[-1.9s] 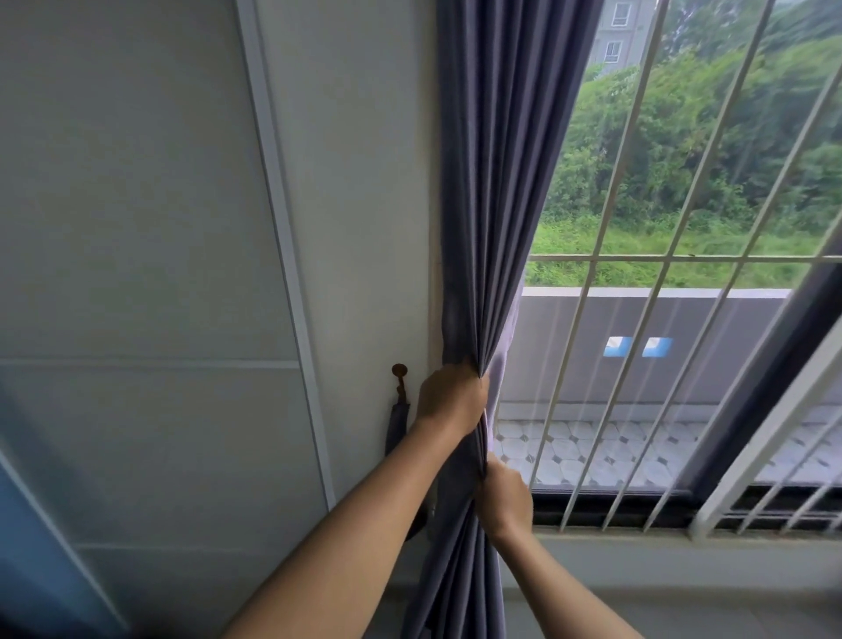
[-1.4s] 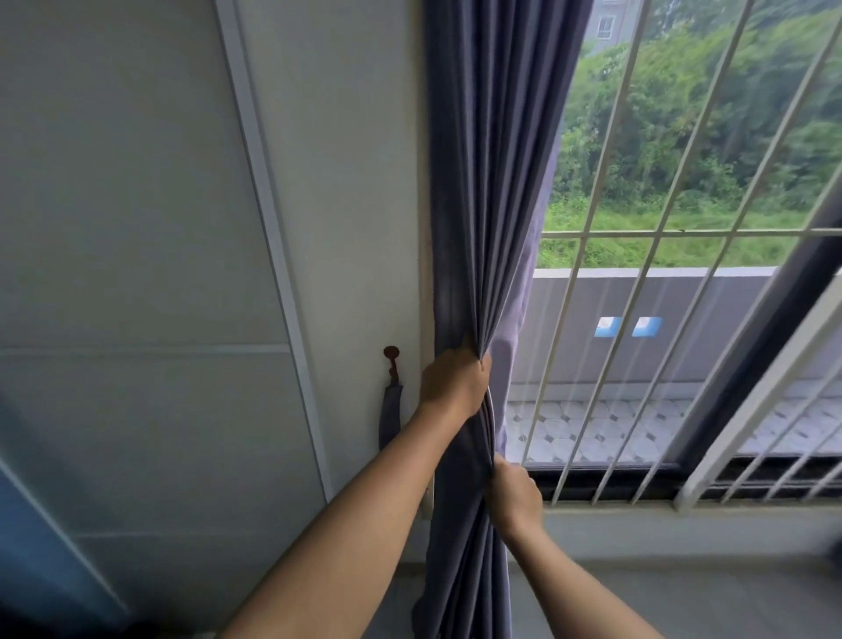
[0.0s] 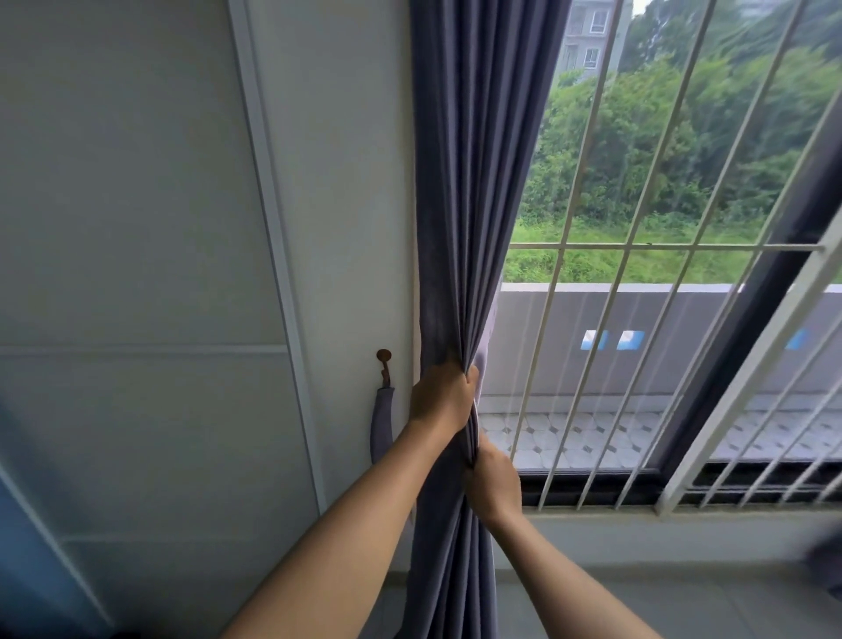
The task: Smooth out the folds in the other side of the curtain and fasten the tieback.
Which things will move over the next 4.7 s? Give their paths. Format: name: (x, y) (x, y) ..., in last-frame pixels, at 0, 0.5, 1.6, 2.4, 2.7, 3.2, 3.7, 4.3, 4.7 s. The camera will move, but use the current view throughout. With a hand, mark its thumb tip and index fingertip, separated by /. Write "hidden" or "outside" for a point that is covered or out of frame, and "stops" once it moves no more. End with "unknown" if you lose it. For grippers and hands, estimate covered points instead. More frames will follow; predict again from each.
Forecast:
purple curtain: (464, 274) (483, 276) (488, 277) (449, 288) stops
left hand: (470, 357)/(462, 380) (461, 391)/(464, 407) (470, 377)/(467, 377) (455, 395)/(455, 413) (470, 413)/(468, 400) (465, 394)/(454, 401) (458, 408)/(451, 421) (455, 396)/(448, 410) (456, 401)/(447, 416)
right hand: (478, 464)/(465, 436) (489, 439)/(473, 441) (516, 424)/(507, 428) (484, 435)/(488, 389) (472, 435)/(480, 393) (467, 428)/(466, 393) (449, 434)/(450, 419) (467, 425)/(463, 423) (473, 420)/(464, 418)

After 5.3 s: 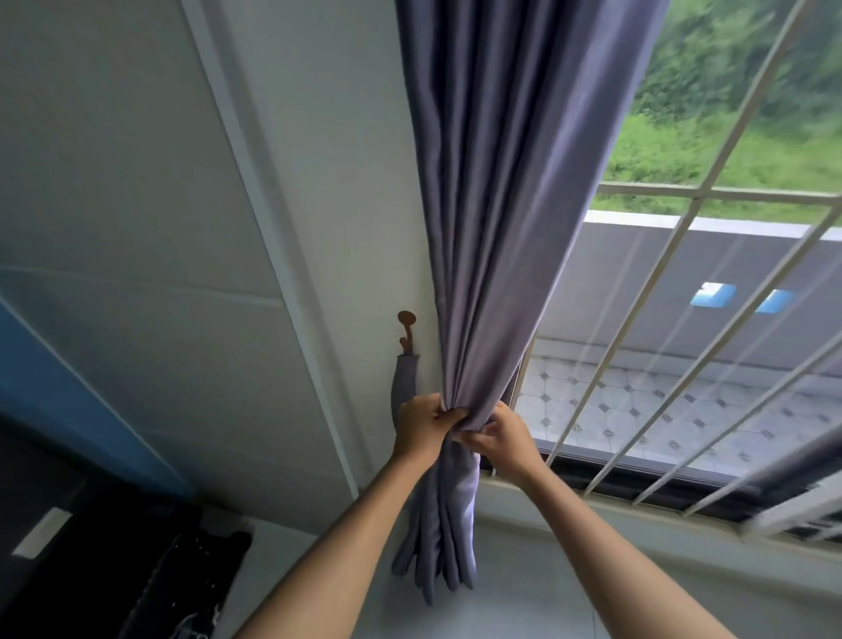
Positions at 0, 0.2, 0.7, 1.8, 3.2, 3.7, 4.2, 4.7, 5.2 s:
purple curtain: (503, 244) (503, 251) (506, 255) (499, 244) (466, 242) (485, 244) (499, 241) (501, 239) (489, 241)
purple fabric tieback: (401, 391) (401, 391) (401, 391) (402, 444) (470, 456) (469, 448) (485, 456) (486, 454) (507, 433)
left hand: (467, 402)/(452, 421) (461, 398)/(445, 417) (458, 403)/(451, 407) (411, 443)/(417, 446) (457, 455)/(458, 457) (434, 441)/(445, 432) (490, 420)/(458, 366) (475, 409)/(463, 403) (473, 402)/(456, 400)
right hand: (452, 438)/(459, 425) (443, 432)/(453, 423) (449, 419)/(470, 425) (465, 417)/(483, 422) (464, 439)/(468, 421) (470, 433)/(474, 411) (475, 432)/(480, 425) (483, 446)/(486, 423) (513, 450)/(533, 450)

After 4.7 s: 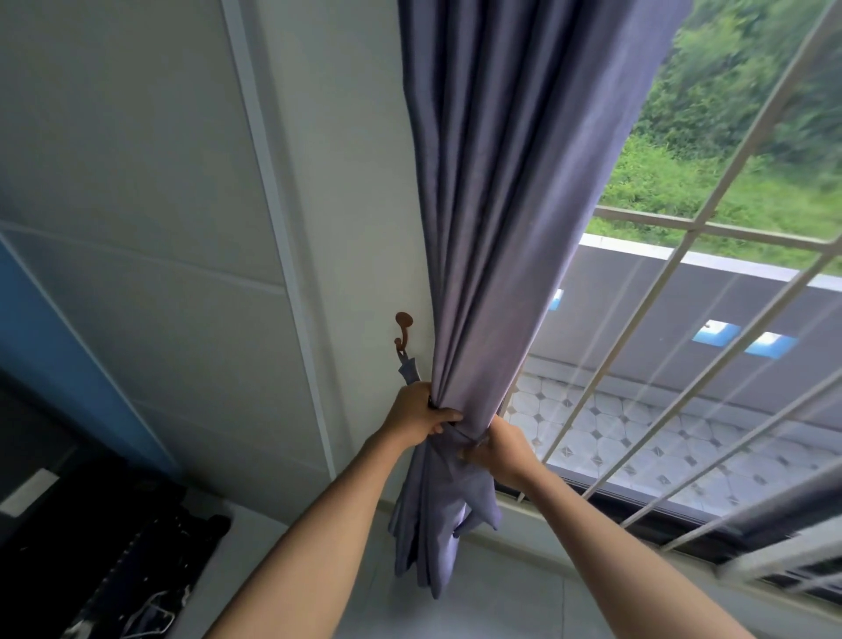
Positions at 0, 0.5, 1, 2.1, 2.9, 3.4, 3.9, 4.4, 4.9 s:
purple curtain: (503, 253) (491, 254) (495, 253) (492, 255) (477, 254) (474, 254) (486, 252) (500, 251) (500, 253)
purple fabric tieback: (466, 461) (489, 443) (465, 459) (485, 442) (458, 440) (440, 436) (440, 436) (447, 441) (444, 435)
left hand: (460, 415)/(448, 408) (459, 408)/(442, 405) (460, 416)/(447, 399) (450, 422)/(438, 423) (446, 428)/(438, 413) (427, 400)/(426, 404) (433, 406)/(432, 411) (430, 387)/(431, 381) (394, 418)/(388, 407)
right hand: (463, 453)/(469, 430) (493, 460)/(512, 462) (490, 481)/(492, 482) (528, 447)/(530, 448) (443, 448)/(449, 421) (429, 439)/(439, 431) (438, 440)/(442, 433) (446, 464)/(449, 436) (456, 458)/(455, 445)

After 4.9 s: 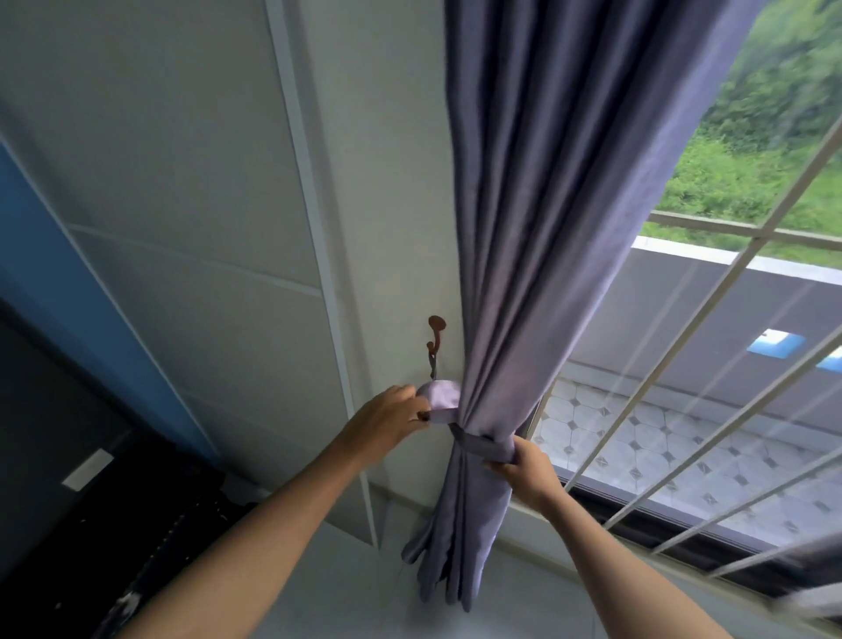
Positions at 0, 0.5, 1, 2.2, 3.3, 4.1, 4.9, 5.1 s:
purple curtain: (539, 257) (533, 256) (521, 256) (542, 249) (516, 266) (520, 268) (521, 266) (524, 263)
purple fabric tieback: (476, 443) (478, 449) (480, 454) (500, 454) (491, 449) (494, 454) (491, 441) (494, 437)
left hand: (426, 423)/(421, 412) (427, 448)/(451, 422) (459, 500)/(447, 499) (495, 466)/(470, 432) (465, 427)/(489, 447) (464, 427)/(466, 415) (463, 410)/(458, 414) (479, 408)/(475, 416)
right hand: (488, 466)/(488, 453) (489, 473)/(488, 465) (491, 476)/(495, 473) (539, 495)/(551, 503) (531, 443)/(518, 444) (492, 471)/(497, 437) (497, 457)/(494, 434) (499, 453)/(494, 431)

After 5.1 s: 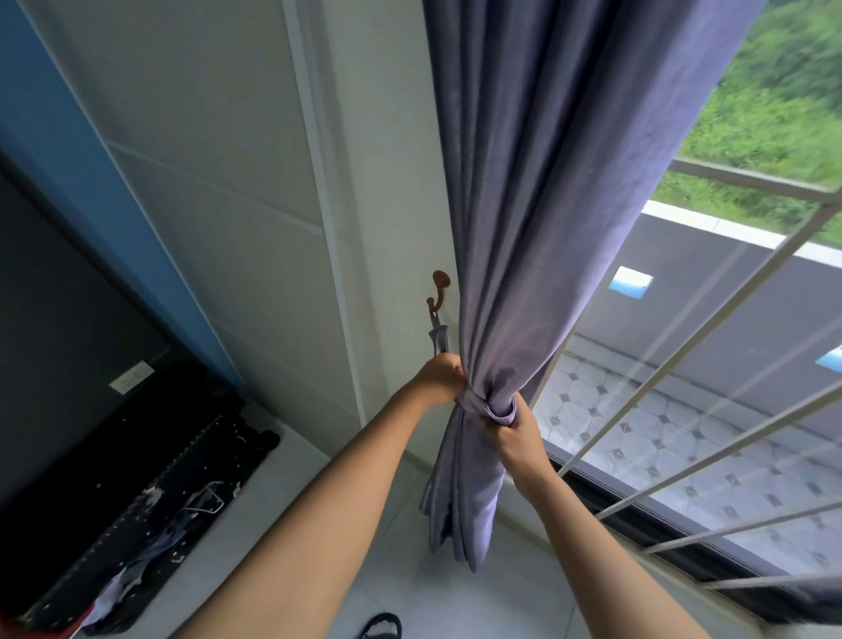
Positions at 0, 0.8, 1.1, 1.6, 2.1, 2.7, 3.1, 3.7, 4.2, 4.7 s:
purple curtain: (542, 221) (587, 227) (612, 229) (616, 232) (621, 239) (641, 245) (639, 242) (641, 242) (638, 254) (636, 269)
purple fabric tieback: (479, 404) (466, 408) (449, 404) (430, 396) (434, 392) (441, 388) (445, 391) (447, 389) (459, 393) (471, 394)
left hand: (469, 372)/(464, 381) (470, 368)/(471, 359) (449, 337)/(444, 334) (422, 298)/(425, 314) (421, 294)/(417, 291) (431, 302)/(434, 298) (432, 313)/(433, 305) (433, 309)/(433, 301) (436, 414)/(441, 388) (473, 427)/(460, 423)
right hand: (482, 422)/(479, 398) (478, 439)/(481, 407) (482, 444)/(474, 437) (467, 441)/(457, 428) (469, 437)/(462, 424) (476, 430)/(475, 420) (477, 435)/(472, 420) (483, 437)/(478, 422) (480, 458)/(481, 426) (500, 450)/(505, 444)

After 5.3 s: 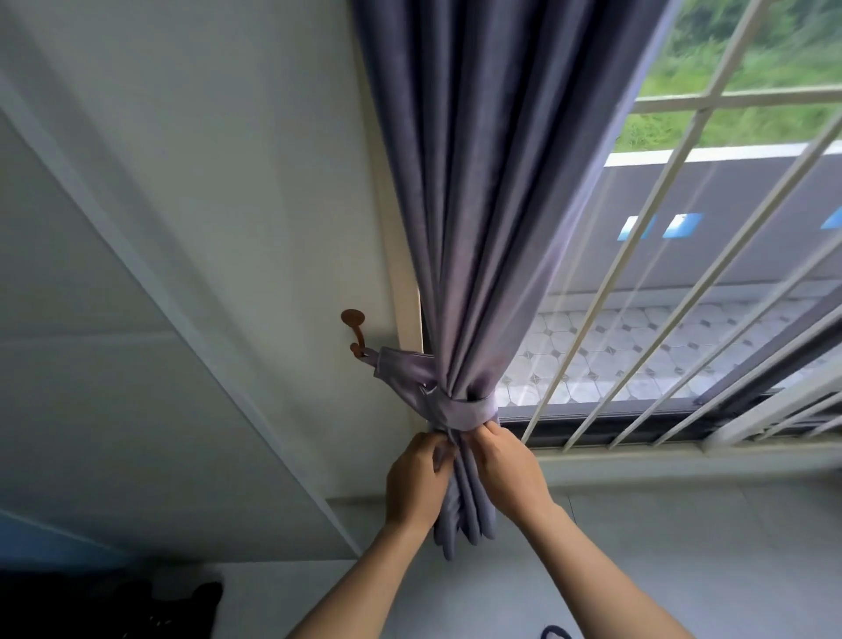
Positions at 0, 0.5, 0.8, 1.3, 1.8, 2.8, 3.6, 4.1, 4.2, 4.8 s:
purple curtain: (493, 211) (492, 217) (501, 215) (491, 212) (483, 209) (491, 213) (496, 216) (496, 220) (496, 218) (444, 206)
left hand: (450, 441)/(448, 443) (480, 465)/(472, 474) (473, 472)/(470, 471) (448, 453)/(445, 464) (436, 461)/(418, 427) (442, 469)/(429, 455) (459, 460)/(439, 462) (439, 462)/(431, 470) (439, 463)/(430, 472) (512, 491)/(497, 488)
right hand: (468, 438)/(462, 430) (497, 453)/(488, 446) (477, 466)/(483, 462) (485, 465)/(473, 448) (480, 458)/(504, 412) (475, 474)/(494, 447) (477, 476)/(483, 479) (491, 491)/(487, 486) (493, 489)/(488, 487) (552, 496)/(566, 505)

